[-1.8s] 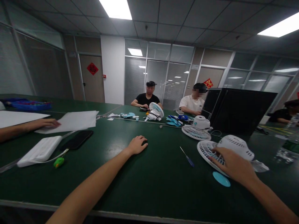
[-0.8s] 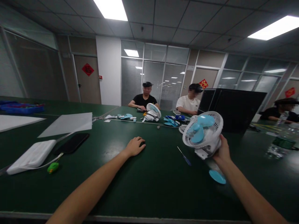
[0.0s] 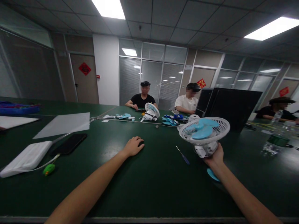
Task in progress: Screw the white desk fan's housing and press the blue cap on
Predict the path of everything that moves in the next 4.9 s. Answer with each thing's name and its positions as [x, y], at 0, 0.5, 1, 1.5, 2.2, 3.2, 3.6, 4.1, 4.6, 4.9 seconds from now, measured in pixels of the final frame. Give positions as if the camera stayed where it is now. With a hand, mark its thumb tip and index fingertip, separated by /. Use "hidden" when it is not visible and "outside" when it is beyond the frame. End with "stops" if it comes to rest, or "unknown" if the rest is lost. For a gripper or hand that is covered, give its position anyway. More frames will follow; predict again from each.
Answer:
white desk fan: [205, 135] [198, 135] [161, 151] [152, 155] [152, 155] [153, 155] stops
right hand: [216, 140]/[204, 135] [213, 137]/[206, 136] [167, 135]/[168, 128] [168, 119]/[170, 111] [200, 153]/[198, 152] [181, 139]/[180, 138] [172, 134]/[174, 132] [165, 135]/[161, 131] [164, 137]/[159, 131] [167, 140]/[162, 138]

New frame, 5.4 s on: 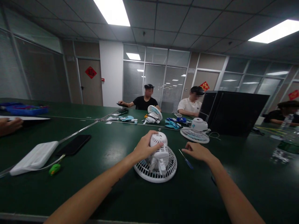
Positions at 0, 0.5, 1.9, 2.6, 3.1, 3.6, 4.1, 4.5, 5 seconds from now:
blue-handled screwdriver: [187, 161] [186, 155] [176, 124] [175, 124] [176, 124] [175, 124] [180, 120] [181, 122] [176, 122]
left hand: [162, 144]/[159, 135] [162, 145]/[160, 133] [164, 148]/[164, 143] [164, 148]/[163, 142] [164, 148]/[164, 143] [164, 148]/[164, 143] [168, 137]/[166, 140] [169, 138]/[168, 143] [168, 138]/[169, 143]
right hand: [182, 149]/[186, 150] [188, 156]/[188, 157] [173, 118]/[172, 109] [170, 120]/[168, 111] [171, 120]/[169, 111] [169, 120]/[168, 112] [169, 118]/[166, 113] [165, 117]/[170, 117] [163, 119]/[168, 116]

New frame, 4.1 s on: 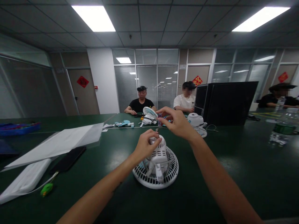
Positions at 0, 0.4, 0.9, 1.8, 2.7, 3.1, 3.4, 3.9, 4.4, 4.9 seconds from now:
blue-handled screwdriver: [159, 123] [161, 125] [155, 126] [155, 126] [156, 126] [156, 126] [156, 126] [155, 127] [174, 133] [193, 169]
left hand: [161, 139]/[160, 142] [162, 140]/[162, 145] [160, 140]/[163, 144] [160, 140]/[163, 144] [159, 140]/[163, 144] [159, 140]/[163, 144] [159, 140]/[163, 144] [159, 140]/[163, 143] [157, 141]/[161, 141] [156, 143]/[161, 141]
right hand: [158, 119]/[155, 115] [154, 119]/[159, 118] [152, 121]/[156, 117] [153, 119]/[157, 118] [153, 118]/[152, 112] [154, 119]/[154, 117] [154, 119]/[156, 119] [155, 113]/[164, 117] [174, 121]/[180, 121] [183, 155]/[188, 155]

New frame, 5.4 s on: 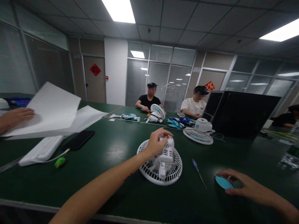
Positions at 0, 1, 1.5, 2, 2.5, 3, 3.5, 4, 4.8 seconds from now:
round blue cap: [224, 183] [170, 134] [171, 135] [174, 135] [184, 132] [191, 129] [192, 134] stops
left hand: [165, 140]/[172, 137] [171, 149]/[166, 127] [171, 150]/[167, 127] [170, 146]/[168, 132] [172, 136]/[168, 133] [175, 135]/[169, 134] [168, 136]/[177, 137] [169, 135]/[178, 138] [170, 138]/[175, 134]
right hand: [226, 189]/[216, 176] [169, 141]/[163, 133] [168, 139]/[165, 138] [167, 134]/[171, 138] [165, 146]/[169, 132] [165, 147]/[170, 132] stops

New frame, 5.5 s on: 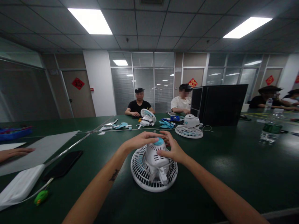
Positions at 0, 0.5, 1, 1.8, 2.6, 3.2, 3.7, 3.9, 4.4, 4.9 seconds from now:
white desk fan: [155, 165] [155, 165] [155, 164] [222, 146] [223, 150] stops
round blue cap: [159, 142] [158, 141] [157, 140] [217, 126] [219, 127] [219, 127] [225, 126] [221, 127] [209, 169] [213, 169]
left hand: [158, 141]/[165, 138] [160, 139]/[165, 137] [142, 137]/[146, 138] [145, 158]/[145, 153] stops
right hand: [156, 152]/[159, 133] [156, 152]/[159, 133] [154, 148]/[156, 140] [210, 128]/[224, 127] [218, 128]/[227, 132] [215, 126]/[222, 131] [222, 122]/[223, 129] [220, 124]/[220, 128] [207, 164]/[207, 164] [209, 134]/[214, 126]

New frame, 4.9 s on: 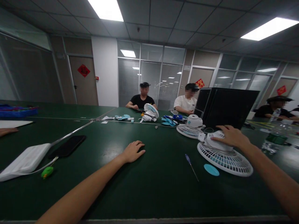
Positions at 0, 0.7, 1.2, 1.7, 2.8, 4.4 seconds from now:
white desk fan: [223, 153] [215, 144] [210, 138] [179, 132] [157, 146] [157, 146]
blue-handled screwdriver: [191, 166] [191, 166] [191, 166] [191, 166] [191, 166] [239, 157]
left hand: [145, 151]/[145, 146] [145, 151]/[145, 146] [145, 151]/[146, 146] [142, 144]/[142, 141] [135, 140]/[135, 139] [146, 143]/[146, 134]

